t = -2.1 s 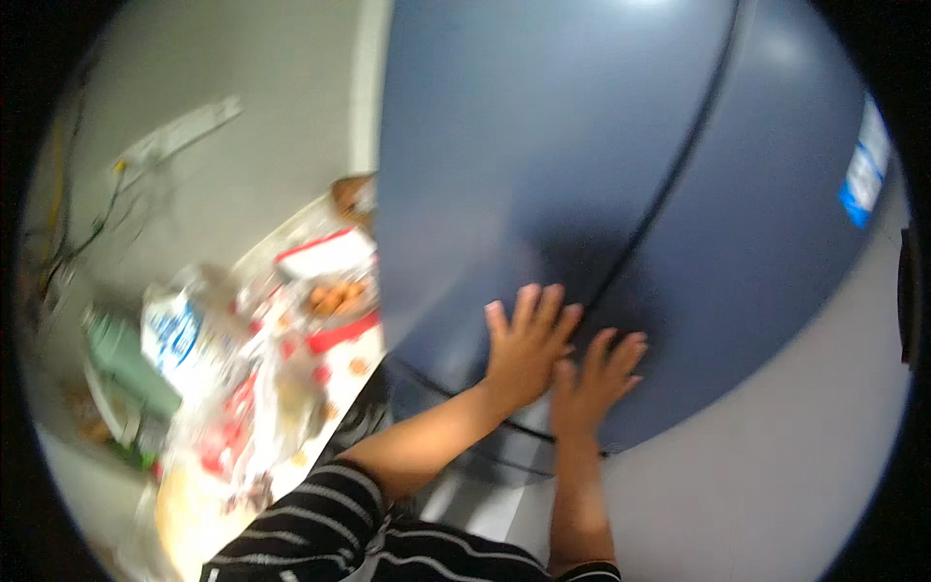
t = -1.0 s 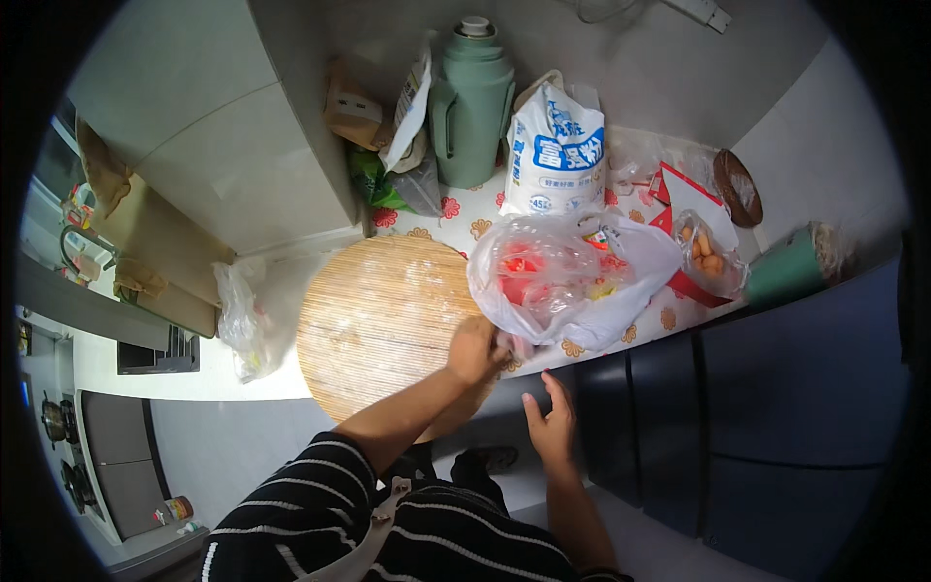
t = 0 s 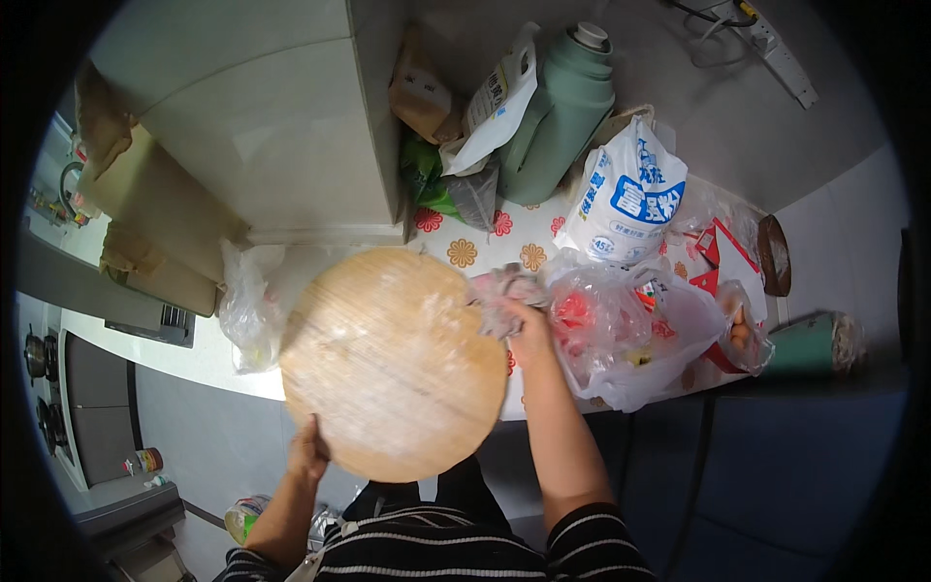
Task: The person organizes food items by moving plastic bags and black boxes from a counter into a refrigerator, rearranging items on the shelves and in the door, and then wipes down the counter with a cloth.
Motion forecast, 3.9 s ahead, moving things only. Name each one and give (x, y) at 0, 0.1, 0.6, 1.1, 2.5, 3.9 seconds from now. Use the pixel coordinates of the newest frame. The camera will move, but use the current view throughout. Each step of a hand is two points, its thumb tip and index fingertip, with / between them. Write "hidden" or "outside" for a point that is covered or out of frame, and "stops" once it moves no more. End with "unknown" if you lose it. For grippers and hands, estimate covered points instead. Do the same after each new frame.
round bamboo tray: (394, 364) (371, 367) (365, 347) stops
pink cleaning cloth: (505, 298) (542, 291) (568, 307) (521, 296) (527, 215) (486, 296)
green thermos flask: (557, 119) (557, 119) (557, 119) (557, 119) (521, 46) (529, 61)
white plastic bag of groceries: (628, 326) (640, 330) (661, 322) (652, 310) stops
left hand: (312, 417)/(322, 410) (287, 414)/(295, 407) (318, 387)/(282, 368) (540, 185)/(513, 149) (467, 35)/(453, 53) (487, 42)/(475, 59)
right hand: (505, 303)/(506, 287) (546, 296)/(550, 283) (569, 326)/(568, 297) (522, 306)/(526, 272) (527, 237)/(521, 216) (483, 296)/(479, 285)

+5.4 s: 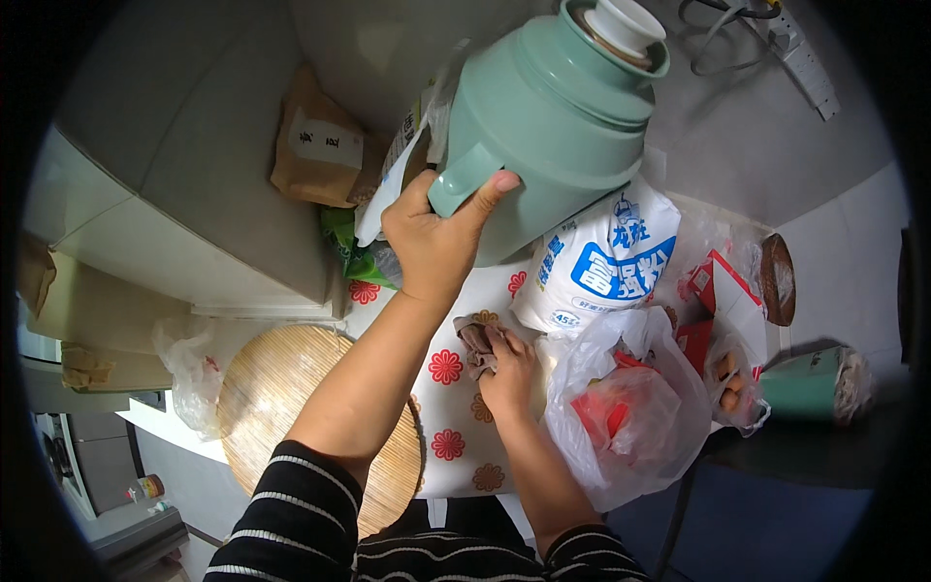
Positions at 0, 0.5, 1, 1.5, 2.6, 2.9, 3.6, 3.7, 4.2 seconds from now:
pink cleaning cloth: (482, 342) (488, 321) (509, 312) (506, 312) (441, 354) (467, 320) (401, 329) (389, 368) (456, 335)
green thermos flask: (541, 134) (538, 137) (507, 154) (498, 171) (487, 166) stops
left hand: (506, 177)/(470, 191) (513, 174)/(484, 188) (456, 180)/(438, 192) (454, 196)/(425, 185) (405, 492)/(403, 436) (386, 488)/(385, 439) (384, 511)/(380, 486) (386, 515)/(382, 496) (418, 470)/(451, 477)
right hand: (481, 364)/(490, 330) (502, 333)/(515, 293) (531, 327)/(543, 284) (520, 328)/(526, 293) (449, 369)/(442, 350) (481, 346)/(471, 315) (381, 357)/(375, 334) (383, 384)/(373, 371) (452, 350)/(439, 336)

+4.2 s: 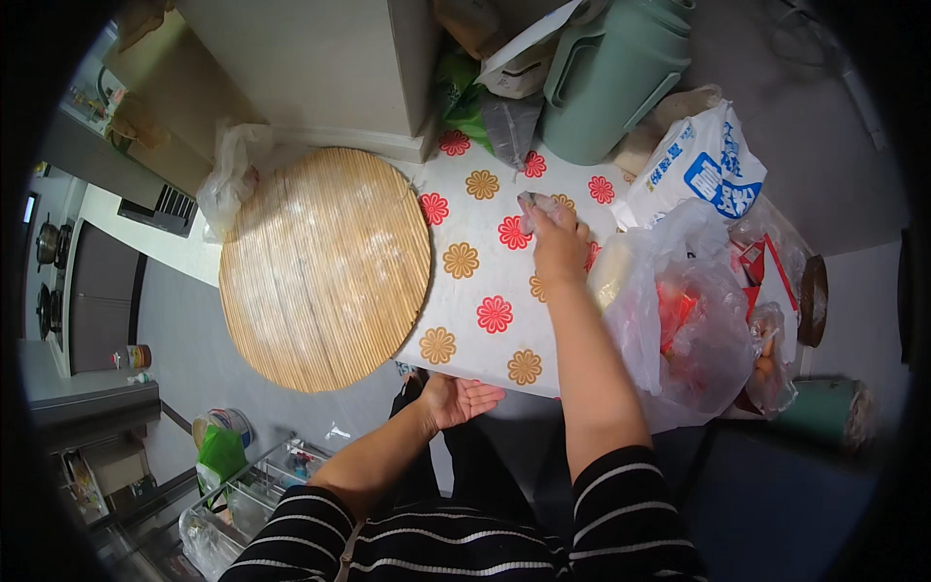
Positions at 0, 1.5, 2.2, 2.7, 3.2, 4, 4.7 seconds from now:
pink cleaning cloth: (545, 215) (498, 251) (458, 330) (568, 349) (426, 368) (695, 431) (695, 402)
left hand: (456, 357)/(490, 373) (434, 346)/(468, 364) (430, 343)/(463, 357) (437, 347)/(467, 362) (401, 341)/(425, 354) (688, 279)/(694, 294) (715, 302)/(699, 267)
right hand: (538, 229)/(529, 212) (493, 255)/(502, 229) (448, 353)/(429, 336) (558, 352)/(561, 330) (426, 385)/(416, 369) (709, 446)/(721, 423) (711, 417)/(719, 393)

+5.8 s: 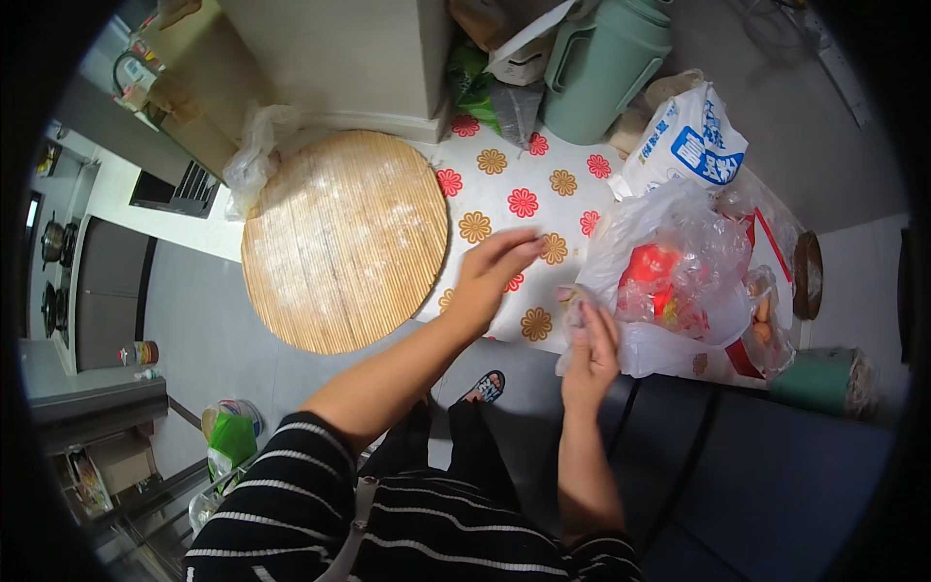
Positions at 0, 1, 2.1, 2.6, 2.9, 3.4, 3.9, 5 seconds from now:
pink cleaning cloth: (582, 323) (482, 269) (584, 368) (727, 360) (679, 343) (504, 279) (488, 276) (488, 276)
left hand: (525, 258)/(535, 238) (451, 329)/(481, 335) (529, 310)/(550, 327) (704, 269)/(693, 270) (668, 245)/(658, 213) (508, 249)/(490, 228) (640, 225)/(639, 219) (631, 373)/(638, 364)
right hand: (583, 330)/(588, 307) (478, 278)/(468, 257) (595, 398)/(610, 371) (730, 375)/(746, 357) (687, 367)/(706, 337) (508, 292)/(517, 268) (709, 338)/(717, 334) (658, 364)/(712, 328)

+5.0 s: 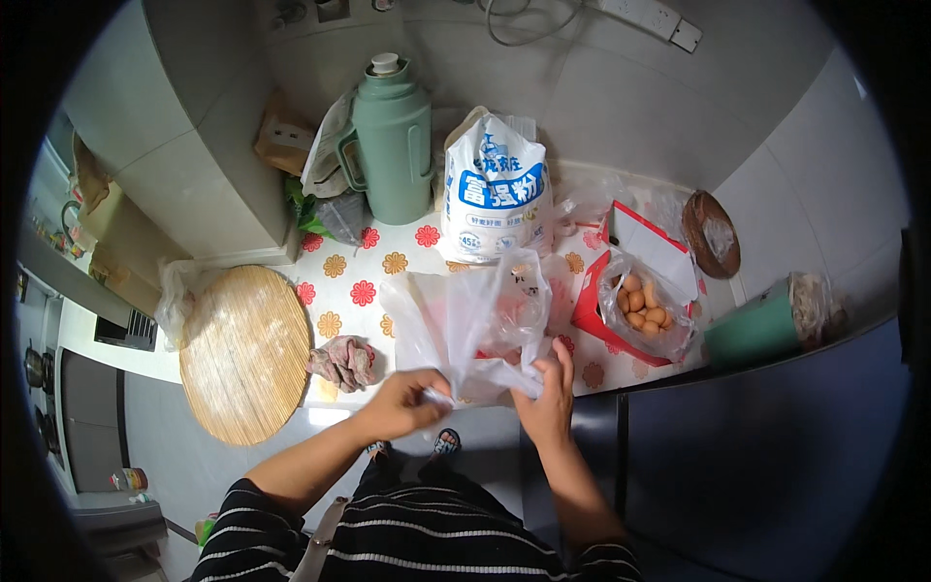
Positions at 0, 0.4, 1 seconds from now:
white plastic bag of groceries: (468, 329) (472, 337) (436, 299)
left hand: (440, 411)/(446, 401) (445, 429)/(439, 427) (335, 232)/(350, 232)
right hand: (505, 395)/(546, 344) (510, 335)/(520, 303) (444, 346)/(444, 302)

